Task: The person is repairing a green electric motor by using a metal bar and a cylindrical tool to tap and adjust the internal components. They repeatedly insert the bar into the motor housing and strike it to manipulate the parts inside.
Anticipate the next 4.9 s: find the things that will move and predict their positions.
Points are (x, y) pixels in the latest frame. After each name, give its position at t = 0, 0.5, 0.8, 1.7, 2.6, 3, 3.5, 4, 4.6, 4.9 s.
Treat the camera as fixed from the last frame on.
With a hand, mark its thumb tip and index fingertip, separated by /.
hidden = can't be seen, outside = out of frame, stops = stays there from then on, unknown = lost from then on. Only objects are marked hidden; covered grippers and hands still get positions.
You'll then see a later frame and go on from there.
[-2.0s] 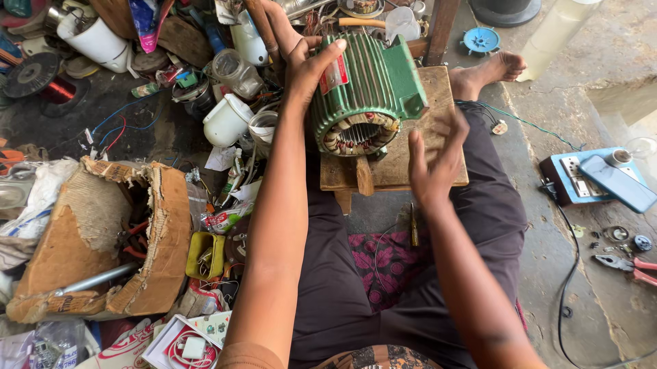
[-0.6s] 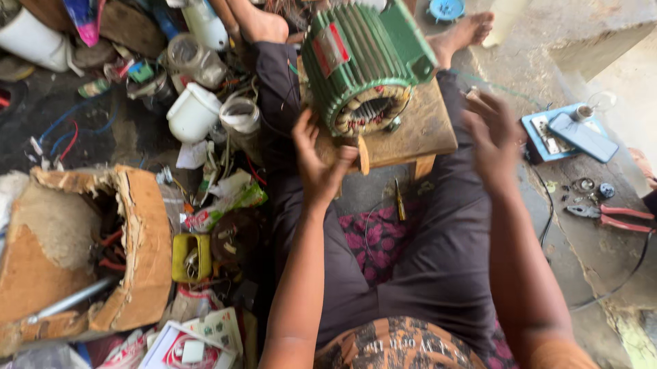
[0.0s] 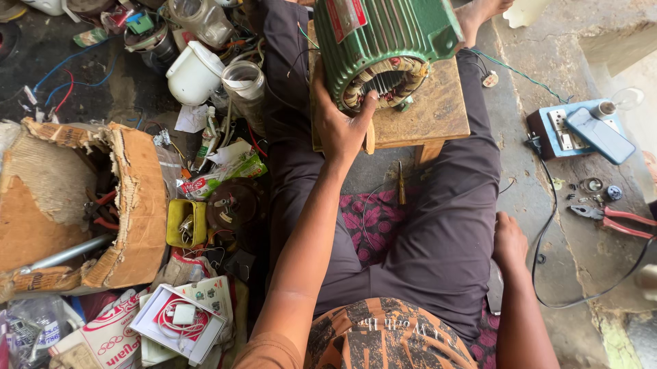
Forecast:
flat dark metal bar: (495, 287) hidden hidden (413, 202) (415, 169) (421, 164) (423, 173) (419, 166) (437, 143) (442, 143)
shiny metal cylindrical tool: hidden hidden hidden (410, 208) (395, 129) (424, 89) (402, 87) (391, 102) (414, 99) (412, 95)
left hand: (374, 93)/(320, 60) (374, 96)/(321, 60) (365, 98)/(316, 55) (400, 248)/(419, 242) (380, 169)/(398, 184) (381, 162)/(397, 178) (384, 176)/(398, 193) (383, 156)/(399, 176) (389, 136)/(406, 155) (394, 138)/(412, 153)
right hand: (497, 229)/(498, 220) (487, 243)/(487, 228) (488, 242)/(493, 231) (408, 229)/(410, 214) (405, 144)/(400, 122) (426, 106)/(412, 92) (412, 103)/(404, 84) (409, 110)/(402, 90) (430, 118)/(426, 102) (425, 113)/(419, 92)

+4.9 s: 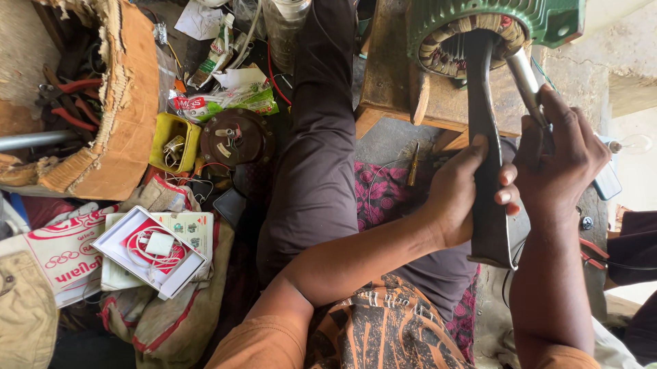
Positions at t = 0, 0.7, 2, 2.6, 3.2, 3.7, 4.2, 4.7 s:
flat dark metal bar: (486, 150) (484, 149) (482, 141) (477, 142) (474, 143) (475, 148) (477, 152) (479, 145)
shiny metal cylindrical tool: (531, 94) (519, 91) (537, 81) (555, 76) (523, 77) (499, 80) (521, 76) (531, 66)
left hand: (478, 135)/(496, 159) (477, 134)/(495, 159) (472, 121)/(487, 141) (471, 118)/(483, 141) (468, 121)/(485, 136) (465, 126)/(477, 143) (470, 122)/(486, 143) (470, 126)/(491, 142)
right hand: (535, 120)/(545, 94) (525, 122)/(535, 95) (541, 100)/(546, 83) (552, 93)/(566, 74) (540, 107)/(544, 86) (526, 105)/(523, 85) (542, 90)/(538, 74) (536, 87)/(533, 68)

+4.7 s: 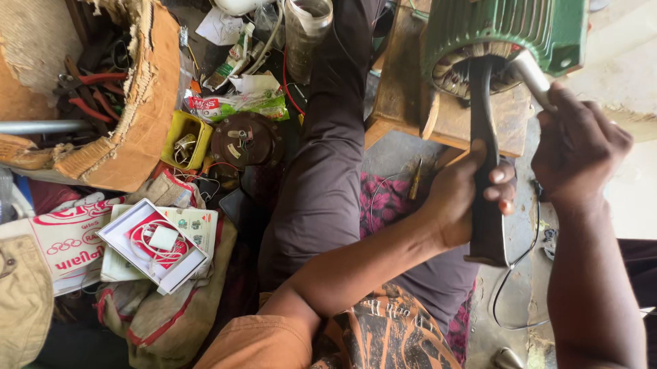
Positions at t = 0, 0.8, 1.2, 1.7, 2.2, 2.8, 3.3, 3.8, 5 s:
shiny metal cylindrical tool: (541, 90) (582, 88) (527, 93) (597, 83) (514, 89) (518, 87) (588, 78) (504, 98) (511, 100)
left hand: (478, 142)/(497, 158) (484, 138)/(500, 158) (474, 143)/(487, 161) (478, 145)/(491, 161) (473, 147)/(488, 164) (473, 143)/(488, 160) (485, 151)/(500, 167) (476, 145)/(490, 164) (477, 160)/(491, 180)
right hand: (544, 109)/(543, 92) (596, 116)/(600, 92) (550, 116)/(544, 100) (603, 121)/(610, 96) (515, 115)/(507, 95) (549, 109)/(546, 109) (568, 107)/(587, 94) (533, 112)/(526, 94) (528, 116)/(523, 95)

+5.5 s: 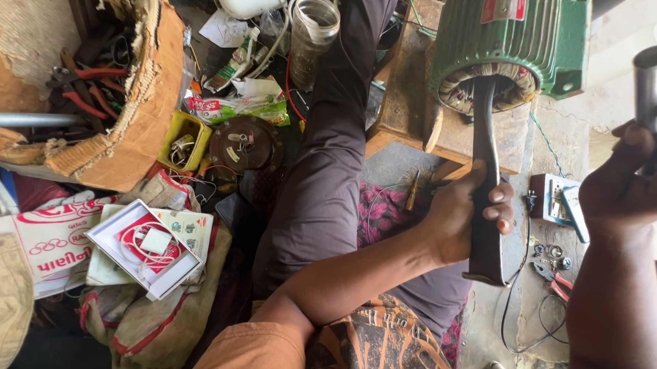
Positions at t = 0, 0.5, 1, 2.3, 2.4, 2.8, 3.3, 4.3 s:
flat dark metal bar: (486, 179) (484, 180) (485, 173) (484, 186) (481, 186) (478, 191) (480, 182) (490, 195)
shiny metal cylindrical tool: (647, 103) (556, 96) (590, 82) (566, 96) (505, 120) (500, 115) (507, 117) (522, 122)
left hand: (478, 163)/(493, 184) (478, 165)/(493, 183) (479, 158)/(494, 177) (474, 174)/(484, 198) (471, 174)/(483, 199) (471, 179)/(484, 198) (472, 171)/(486, 196) (484, 183)/(500, 204)
right hand: (641, 155)/(611, 155) (546, 120)/(538, 95) (560, 118)/(548, 108) (571, 121)/(564, 114) (538, 134)/(529, 125) (524, 132)/(519, 114) (613, 126)/(595, 136) (550, 140)/(545, 129)

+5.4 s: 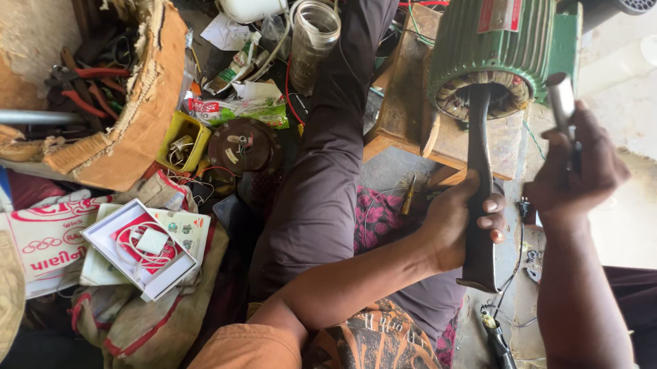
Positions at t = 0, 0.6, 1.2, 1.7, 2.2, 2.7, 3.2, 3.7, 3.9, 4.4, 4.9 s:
shiny metal cylindrical tool: (566, 118) (563, 103) (558, 115) (504, 123) (535, 110) (598, 109) (575, 117) (517, 119) (525, 124) (499, 123) (553, 115)
right hand: (564, 136)/(574, 108) (580, 127)/(570, 112) (570, 136)/(563, 125) (517, 139)/(517, 121) (544, 138)/(545, 120) (600, 128)/(612, 106) (563, 134)/(557, 134) (524, 140)/(529, 119) (526, 145)/(529, 124) (522, 137)/(517, 120) (541, 135)/(534, 123)

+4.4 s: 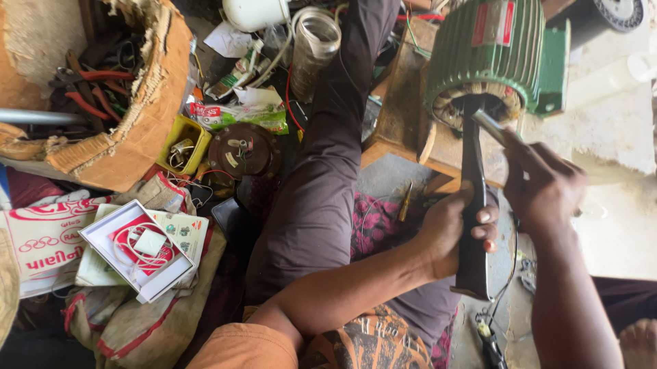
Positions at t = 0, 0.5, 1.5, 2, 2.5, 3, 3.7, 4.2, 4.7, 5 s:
flat dark metal bar: (473, 195) (476, 197) (479, 202) (479, 202) (481, 213) (481, 212) (481, 213) (481, 204) (483, 199) (485, 200)
shiny metal cylindrical tool: (497, 133) (549, 127) (581, 135) (607, 130) (637, 163) (617, 161) (609, 164) (504, 145) (560, 146) (559, 147)
left hand: (472, 177)/(486, 198) (467, 180)/(482, 200) (474, 187)/(487, 210) (470, 188)/(482, 209) (478, 206)/(491, 226) (478, 204)/(493, 221) (479, 206)/(494, 223) (475, 194)/(491, 212) (479, 183)/(495, 204) (479, 183)/(494, 205)
right hand: (519, 148)/(514, 131) (537, 146)/(531, 135) (582, 150)/(595, 126) (606, 157)/(617, 130) (617, 184)/(603, 179) (601, 181)/(635, 156) (593, 184)/(625, 160) (513, 163)/(517, 147) (558, 159)/(576, 140) (556, 160)/(578, 138)

